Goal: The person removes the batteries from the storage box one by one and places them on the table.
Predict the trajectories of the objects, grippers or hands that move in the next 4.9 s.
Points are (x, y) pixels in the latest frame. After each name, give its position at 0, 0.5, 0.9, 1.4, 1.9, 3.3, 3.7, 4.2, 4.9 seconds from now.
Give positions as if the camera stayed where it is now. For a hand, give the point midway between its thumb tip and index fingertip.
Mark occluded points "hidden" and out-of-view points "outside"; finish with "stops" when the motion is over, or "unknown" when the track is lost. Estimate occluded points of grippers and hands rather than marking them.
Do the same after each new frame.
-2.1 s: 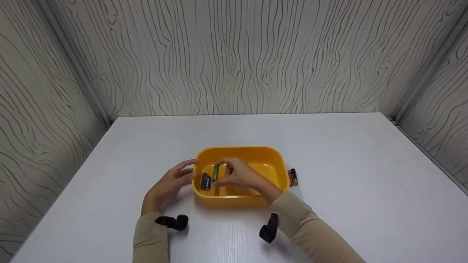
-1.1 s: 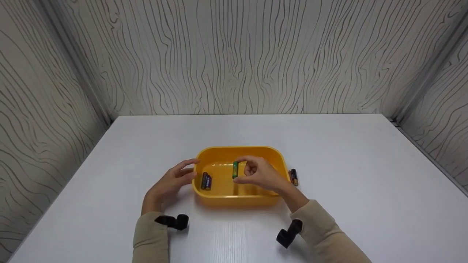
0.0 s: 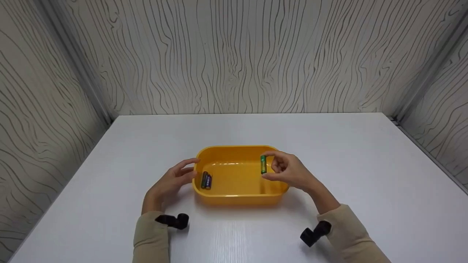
green and yellow battery: (263, 164) (280, 162) (288, 163) (299, 163) (302, 168) (301, 176) stops
right hand: (268, 173) (284, 170) (292, 172) (302, 173) (306, 177) (305, 184) (304, 183) (303, 177) (288, 174)

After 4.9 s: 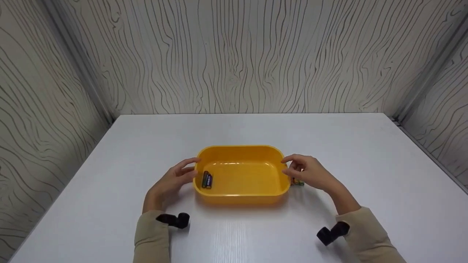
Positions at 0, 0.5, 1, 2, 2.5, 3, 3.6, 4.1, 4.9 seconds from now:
right hand: (288, 174) (274, 177) (254, 185) (228, 186) (220, 185) (216, 185) (214, 186) (214, 188) (216, 182)

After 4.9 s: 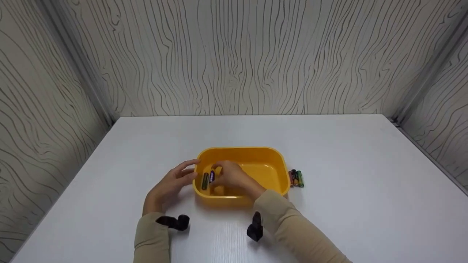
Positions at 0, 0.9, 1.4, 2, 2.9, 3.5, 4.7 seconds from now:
blue battery with yellow tip: (212, 176) (219, 175) (223, 176) (235, 174) (254, 168) (263, 166) (293, 164)
right hand: (215, 184) (222, 181) (227, 183) (238, 181) (258, 176) (267, 173) (296, 170)

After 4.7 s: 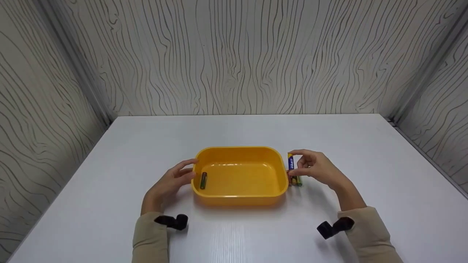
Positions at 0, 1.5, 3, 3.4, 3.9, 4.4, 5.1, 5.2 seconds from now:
blue battery with yellow tip: (291, 163) (303, 172) (304, 177) stops
right hand: (294, 169) (305, 178) (305, 182) (304, 176) (300, 170) (282, 171) (258, 178) (255, 180)

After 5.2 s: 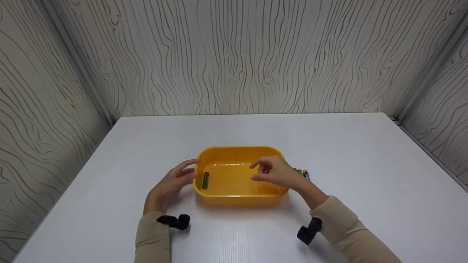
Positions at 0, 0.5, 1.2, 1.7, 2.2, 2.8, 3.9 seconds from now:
right hand: (257, 180) (242, 185) (226, 186) (220, 184) (215, 183) (212, 184) (210, 187)

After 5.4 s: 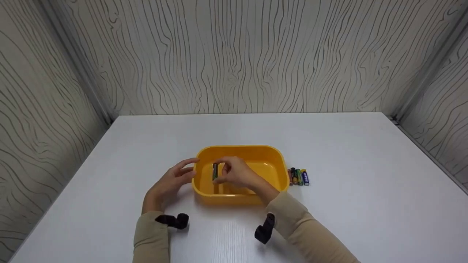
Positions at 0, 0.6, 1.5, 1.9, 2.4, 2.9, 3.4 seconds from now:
black and dark green battery: (215, 172) (231, 168) (258, 162) (273, 161) (287, 162) (297, 165) (307, 169)
right hand: (218, 179) (234, 176) (263, 169) (277, 167) (290, 168) (301, 171) (310, 175)

